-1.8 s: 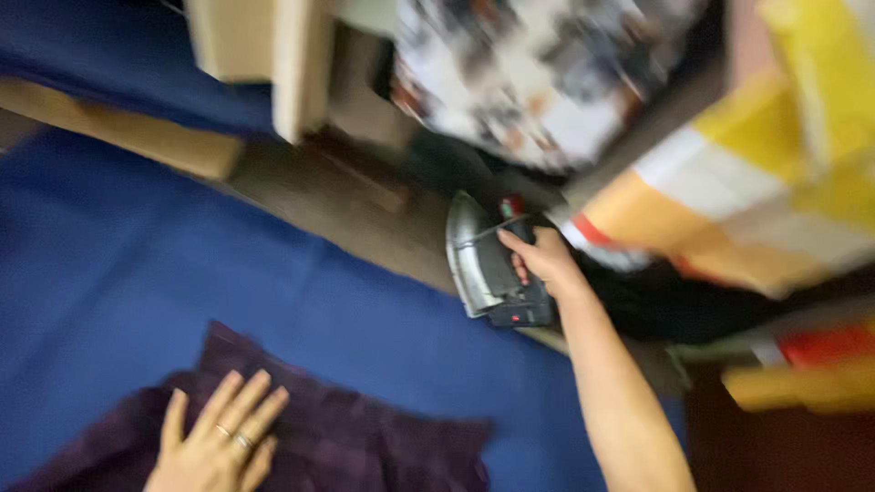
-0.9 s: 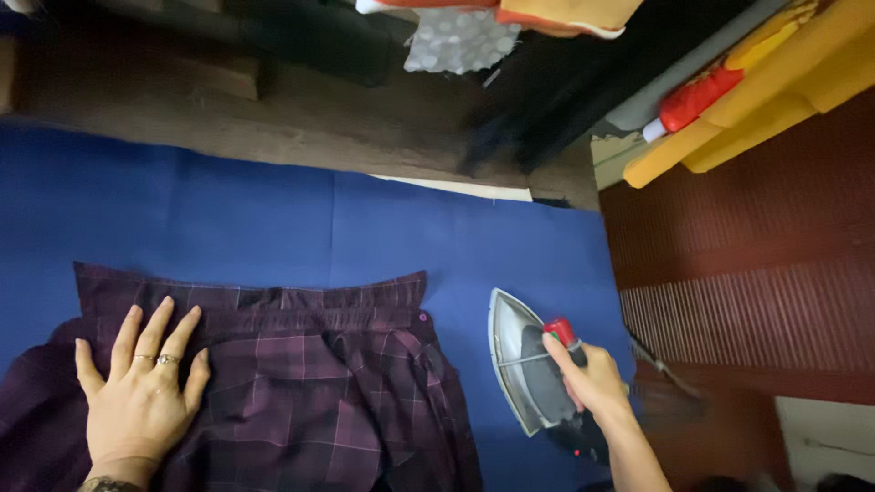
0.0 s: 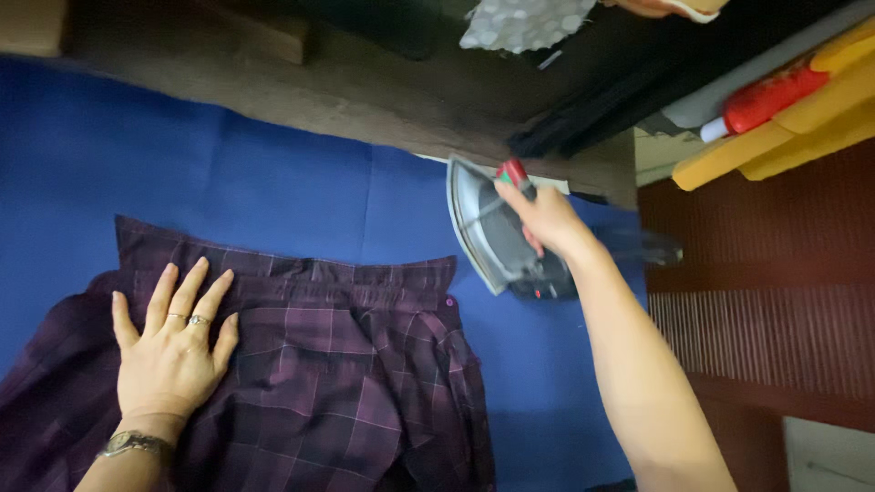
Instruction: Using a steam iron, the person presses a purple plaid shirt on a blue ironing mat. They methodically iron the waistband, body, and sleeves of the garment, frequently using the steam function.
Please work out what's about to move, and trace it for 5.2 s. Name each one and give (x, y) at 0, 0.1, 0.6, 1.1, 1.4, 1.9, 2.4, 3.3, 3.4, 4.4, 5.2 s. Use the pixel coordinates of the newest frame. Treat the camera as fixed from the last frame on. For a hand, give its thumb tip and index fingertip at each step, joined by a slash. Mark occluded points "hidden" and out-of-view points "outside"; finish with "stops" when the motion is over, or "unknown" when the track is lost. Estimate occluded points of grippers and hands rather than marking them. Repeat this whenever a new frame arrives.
steam iron with red knob: (503, 232) (522, 258) (569, 395) (533, 309) (497, 241) (488, 240) (515, 257) (525, 257) stops
left hand: (234, 320)/(226, 274) (233, 320)/(225, 273) (232, 312)/(224, 267) (234, 318)/(226, 273) (233, 320)/(224, 275) (227, 320)/(222, 278) (240, 316)/(230, 273) (280, 324)/(269, 277) (281, 325)/(269, 277) (286, 303)/(274, 255) (287, 300)/(274, 252)
right hand: (497, 185)/(529, 238) (512, 216)/(543, 272) (579, 358)/(590, 397) (536, 276)/(559, 297) (490, 205)/(514, 223) (484, 203)/(516, 241) (515, 213)/(550, 235) (366, 306)/(370, 268) (366, 305)/(370, 266) (327, 310)/(344, 261) (367, 309)/(390, 264)

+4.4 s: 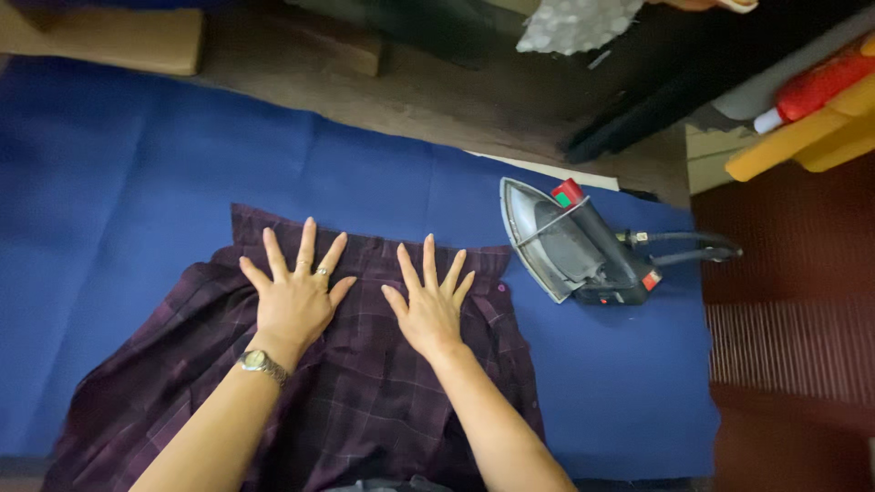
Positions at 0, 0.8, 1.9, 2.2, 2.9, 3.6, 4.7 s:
steam iron with red knob: (569, 249) (569, 249) (568, 250) (564, 246) (565, 208) (566, 207) (561, 218)
left hand: (352, 283)/(343, 241) (353, 281)/(342, 238) (350, 281)/(331, 235) stops
right hand: (387, 291)/(402, 248) (421, 292)/(441, 253) (592, 228)/(593, 235) (558, 210)/(581, 232) (560, 156)/(577, 188) (566, 168)/(578, 177) (577, 201)/(595, 166)

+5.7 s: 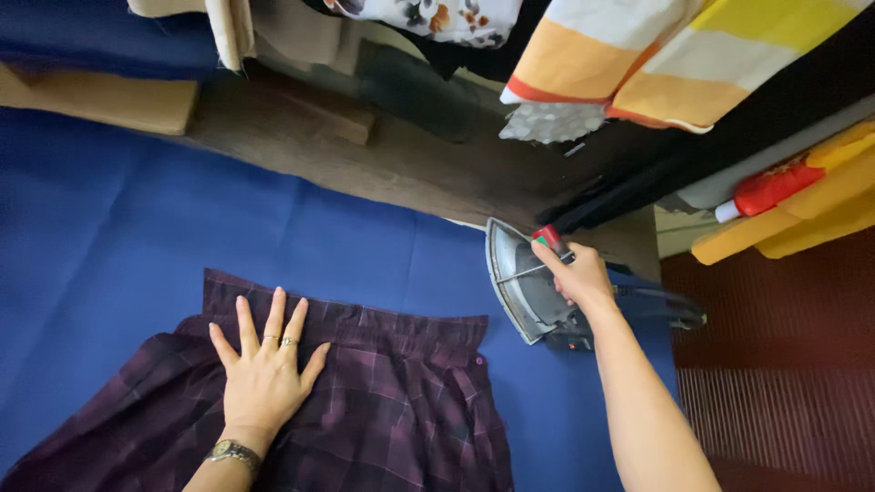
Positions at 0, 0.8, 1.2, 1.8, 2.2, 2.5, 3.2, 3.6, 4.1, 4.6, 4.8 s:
steam iron with red knob: (539, 287) (534, 295) (538, 289) (540, 286) (541, 285) (521, 290) (379, 333) (233, 329) (300, 324) (460, 321) (454, 324)
purple plaid shirt: (314, 410) (314, 410) (314, 410) (314, 410) (314, 410) (314, 410) (297, 443) (311, 447) (307, 442) stops
left hand: (327, 350)/(302, 301) (328, 350)/(301, 302) (329, 347)/(303, 299) (331, 346)/(305, 298) (329, 343)/(306, 298) (330, 342)/(308, 298) (127, 432)/(70, 410) (102, 446)/(86, 467) (109, 437)/(93, 462) stops
right hand: (534, 244)/(549, 267) (538, 245)/(553, 281) (533, 242)/(553, 274) (532, 245)/(549, 266) (540, 243)/(550, 262) (522, 255)/(541, 277) (371, 329)/(403, 320) (223, 318)/(281, 303) (291, 316)/(341, 301) (466, 330)/(485, 306) (467, 333)/(493, 312)

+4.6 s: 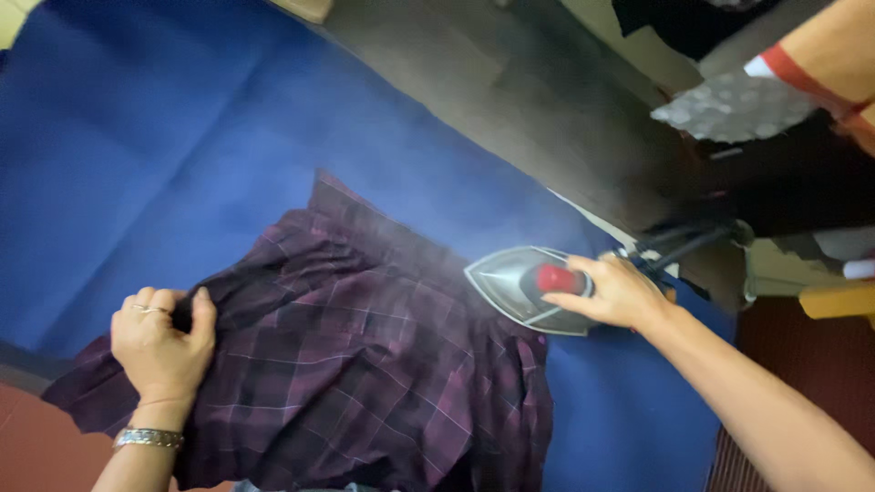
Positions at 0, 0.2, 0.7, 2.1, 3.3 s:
steam iron with red knob: (552, 290) (547, 291) (446, 256) (538, 287) (636, 267)
left hand: (200, 293)/(185, 309) (203, 292)/(188, 310) (207, 296)/(194, 312) (201, 291)/(189, 309) (212, 284)/(209, 280)
right hand: (547, 301)/(570, 283) (545, 304)/(577, 291) (427, 248)/(464, 244) (534, 276)/(563, 280) (504, 250)/(504, 240)

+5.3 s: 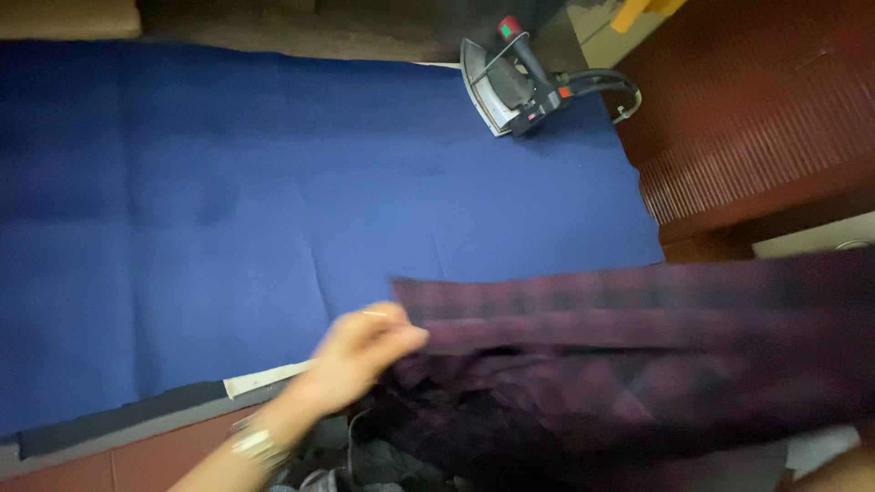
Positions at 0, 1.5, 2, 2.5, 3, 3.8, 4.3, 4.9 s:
steam iron with red knob: (511, 85) (511, 85) (511, 85) (511, 85) (517, 94) (501, 158) (461, 165) (359, 180)
purple plaid shirt: (615, 369) (472, 221) (424, 247) (418, 239) (412, 244) (407, 240) (408, 244) (395, 251)
left hand: (417, 334)/(396, 354) (197, 304)/(197, 246) (267, 220)/(252, 227) (280, 227)/(257, 236) (283, 229)/(257, 237) (277, 226)/(262, 237) (274, 231)/(263, 235) (216, 224)/(211, 233)
right hand: (791, 313)/(797, 325) (585, 170)/(580, 169) (475, 182)/(479, 186) (480, 154)/(492, 151) (504, 49)/(507, 71) (498, 169)/(522, 155) (461, 181)/(476, 164) (343, 187)/(366, 176)

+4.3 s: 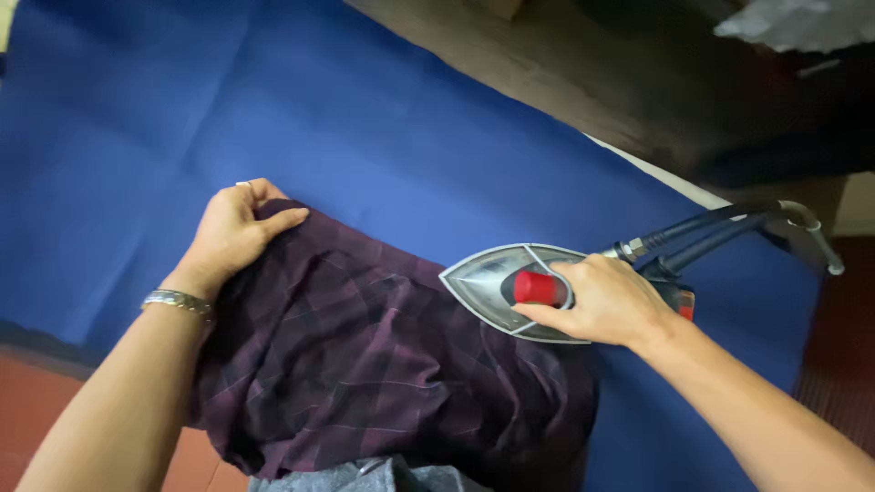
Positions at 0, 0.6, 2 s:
steam iron with red knob: (540, 292) (398, 240) (657, 265)
purple plaid shirt: (390, 355) (368, 354) (369, 328)
left hand: (304, 216)/(293, 212) (252, 177)/(247, 180) (229, 224)/(221, 226)
right hand: (522, 315)/(561, 304) (363, 243)/(411, 238) (655, 237)/(682, 268)

